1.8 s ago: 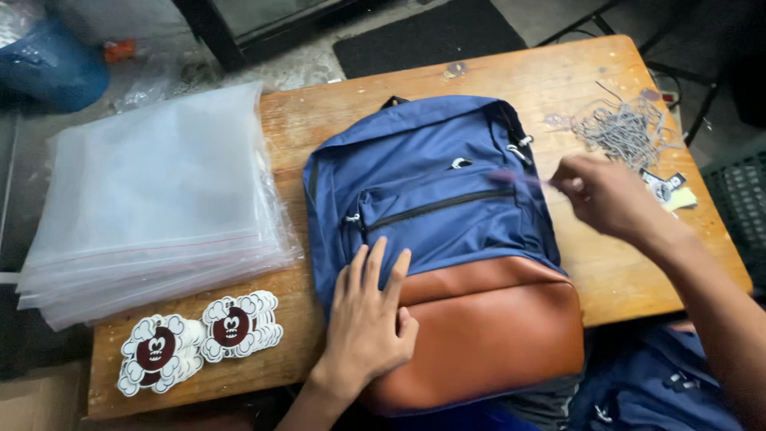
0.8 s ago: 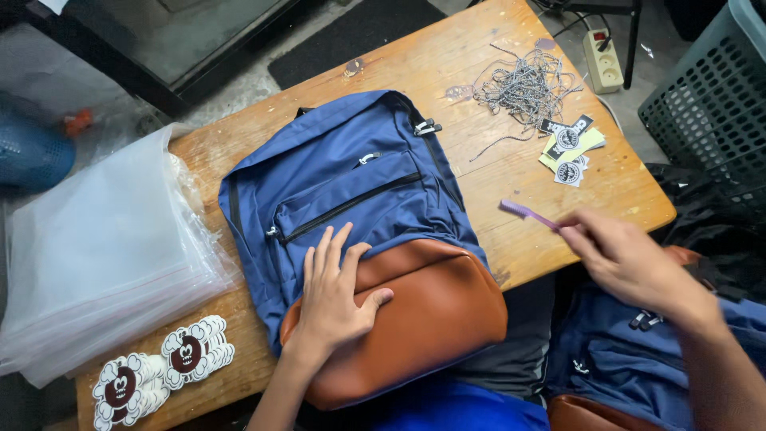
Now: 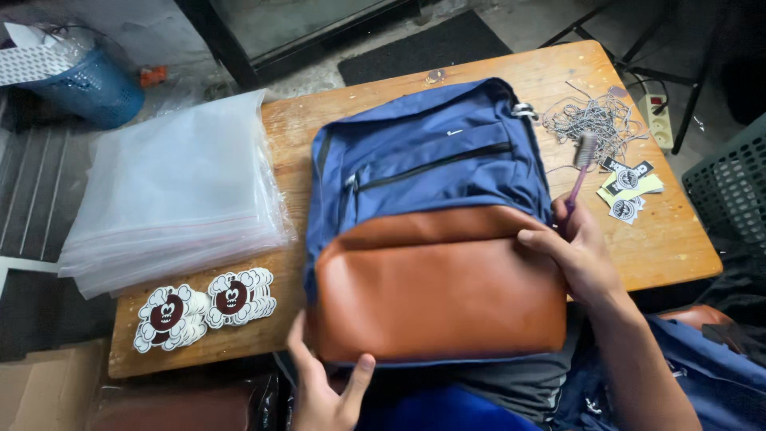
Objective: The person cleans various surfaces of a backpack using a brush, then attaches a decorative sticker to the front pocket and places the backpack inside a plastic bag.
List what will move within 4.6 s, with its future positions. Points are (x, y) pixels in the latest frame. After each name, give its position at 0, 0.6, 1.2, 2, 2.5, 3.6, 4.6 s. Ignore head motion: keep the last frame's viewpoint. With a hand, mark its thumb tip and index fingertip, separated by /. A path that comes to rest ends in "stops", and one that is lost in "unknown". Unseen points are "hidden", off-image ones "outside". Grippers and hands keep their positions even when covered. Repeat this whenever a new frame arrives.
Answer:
blue backpack with brown leather base: (433, 225) (361, 223) (460, 184) (422, 221) (436, 206) (413, 220) (421, 207)
purple toothbrush: (576, 186) (533, 101) (645, 187) (582, 159) (607, 108) (546, 167) (552, 165)
left hand: (367, 359)/(305, 307) (339, 294)/(277, 252) (356, 162)/(357, 89) (463, 290)/(473, 263) (480, 294)/(487, 268) (519, 340)/(486, 266) (465, 276)/(465, 277)
right hand: (522, 234)/(562, 221) (488, 143)/(526, 125) (568, 229)/(591, 216) (579, 180)/(570, 166) (606, 127)/(608, 123) (533, 189)/(528, 189) (569, 179)/(567, 179)

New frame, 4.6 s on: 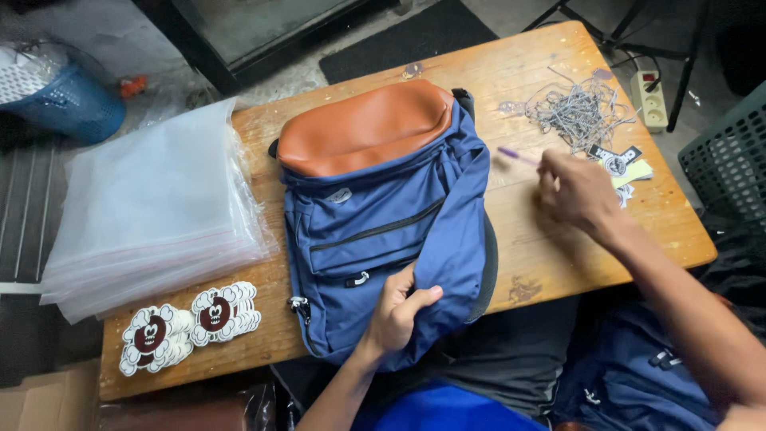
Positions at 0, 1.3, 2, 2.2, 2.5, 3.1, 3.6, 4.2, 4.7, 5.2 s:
blue backpack with brown leather base: (385, 221) (381, 229) (400, 219) (399, 208) (398, 199) (409, 193) (401, 202) (400, 209) (372, 175) (384, 195)
purple toothbrush: (529, 162) (483, 306) (409, 377) (537, 281) (538, 259) (449, 332) (504, 315) (319, 271) (385, 188) (356, 229)
left hand: (438, 288)/(439, 288) (431, 285)/(437, 286) (498, 256)/(465, 265) (488, 263)/(508, 279) (422, 317)/(434, 279) (436, 261)/(429, 266) (414, 324)/(419, 318) (297, 325)/(307, 343) (351, 307)/(305, 257) (360, 305)/(307, 255)
right hand: (547, 176)/(545, 175) (496, 321)/(498, 327) (426, 391)/(425, 390) (484, 287)/(527, 267) (502, 263)/(529, 246) (465, 353)/(462, 346) (481, 311)/(500, 331) (351, 305)/(349, 279) (374, 236)/(395, 234) (400, 214)/(387, 210)

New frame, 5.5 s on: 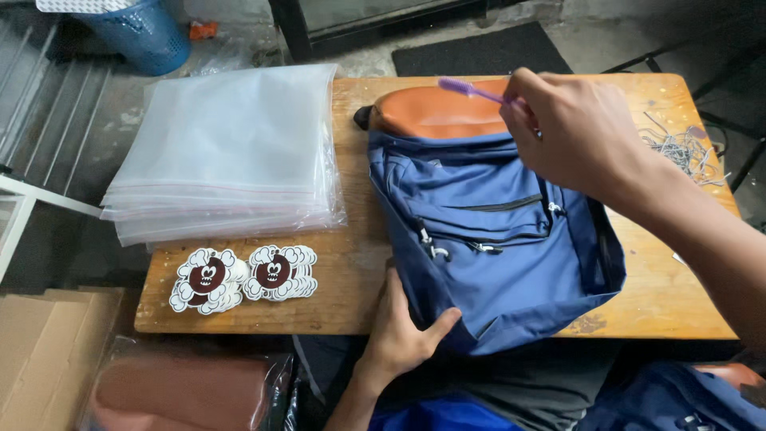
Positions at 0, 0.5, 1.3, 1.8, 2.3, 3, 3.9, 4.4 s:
blue backpack with brown leather base: (488, 218) (486, 209) (441, 204) (484, 203) (485, 201) (480, 197) stops
purple toothbrush: (485, 95) (613, 169) (564, 71) (589, 165) (459, 120) (460, 258) (489, 266) (469, 258)
left hand: (456, 310)/(410, 256) (481, 276)/(436, 215) (377, 214)/(365, 182) (396, 194)/(377, 178) (422, 164)/(404, 97) (431, 158)/(422, 121) (453, 191)/(451, 161) (455, 193)/(457, 161)
right hand: (512, 104)/(519, 109) (576, 194)/(593, 195) (529, 118)/(553, 123) (572, 180)/(601, 187) (488, 129)/(479, 118) (499, 269)/(481, 268) (531, 283)/(516, 274) (508, 277)/(484, 270)

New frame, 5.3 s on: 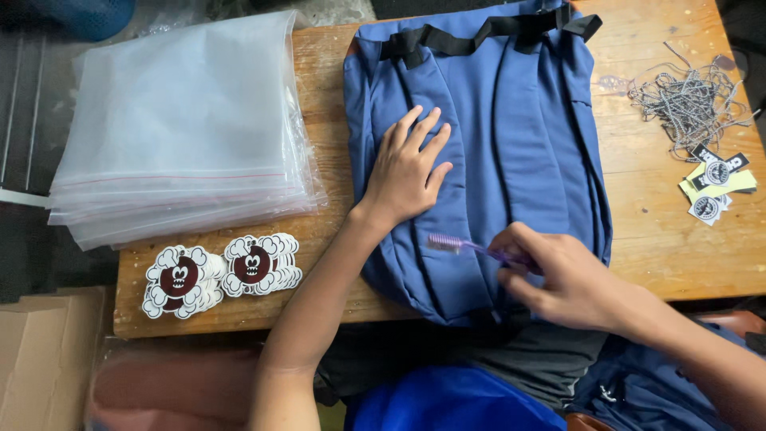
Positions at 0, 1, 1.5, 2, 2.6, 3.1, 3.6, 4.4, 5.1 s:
purple toothbrush: (473, 247) (461, 370) (550, 327) (647, 147) (596, 34) (544, 138) (596, 208) (680, 71) (601, 37)
left hand: (450, 164)/(448, 129) (451, 164)/(452, 126) (506, 198)/(476, 129) (505, 201)/(480, 125) (505, 203)/(479, 126) (493, 180)/(481, 126) (476, 181)/(483, 132) (535, 217)/(572, 183) (522, 207)/(535, 163)
right hand: (498, 280)/(497, 258) (470, 381)/(493, 375) (584, 329)/(595, 332) (688, 167)/(681, 168) (611, 45)/(602, 39) (583, 142)/(575, 145) (638, 225)/(629, 231) (683, 69)/(677, 68) (626, 57)/(619, 42)

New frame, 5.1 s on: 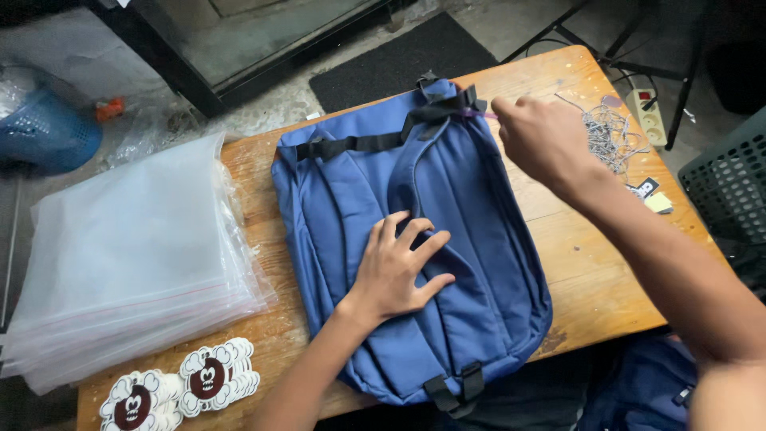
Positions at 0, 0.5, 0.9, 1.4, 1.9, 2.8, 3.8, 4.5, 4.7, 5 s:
purple toothbrush: (483, 115) (474, 194) (562, 342) (514, 224) (436, 183) (557, 288) (554, 241) (556, 344) (560, 382) outside
left hand: (447, 278)/(448, 238) (438, 271)/(433, 234) (438, 275)/(432, 248) (436, 275)/(434, 252) (428, 266)/(428, 250) (436, 267)/(451, 232) (438, 272)/(455, 235) (440, 280)/(458, 242) (451, 271)/(463, 226) (373, 270)/(374, 221)
right hand: (508, 127)/(500, 116) (506, 187)/(505, 194) (594, 340)/(612, 342) (558, 215)/(548, 223) (457, 187)/(454, 180) (602, 284)/(604, 292) (584, 255)/(577, 251) (584, 371)/(593, 376) (603, 416)/(602, 409) outside

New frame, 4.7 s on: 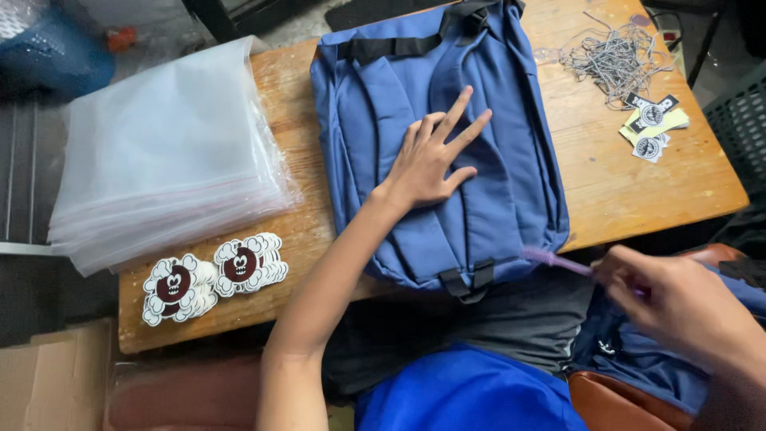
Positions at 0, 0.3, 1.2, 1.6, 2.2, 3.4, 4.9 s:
blue backpack with brown leather base: (440, 146) (440, 146) (437, 156) (454, 155) (449, 154) (452, 157) (440, 141)
purple toothbrush: (569, 265) (494, 314) (394, 110) (374, 254) (377, 191) (377, 170) (405, 31)
left hand: (471, 172)/(489, 117) (399, 163)/(403, 112) (308, 109)/(304, 129) (323, 127)/(325, 134) (315, 124)/(322, 130) (315, 130)/(323, 144) (394, 133)/(336, 90)
right hand: (607, 288)/(606, 285) (526, 320)/(536, 321) (432, 111)/(412, 106) (404, 254)/(398, 252) (415, 198)/(402, 187) (404, 163)/(393, 167) (427, 49)/(418, 43)

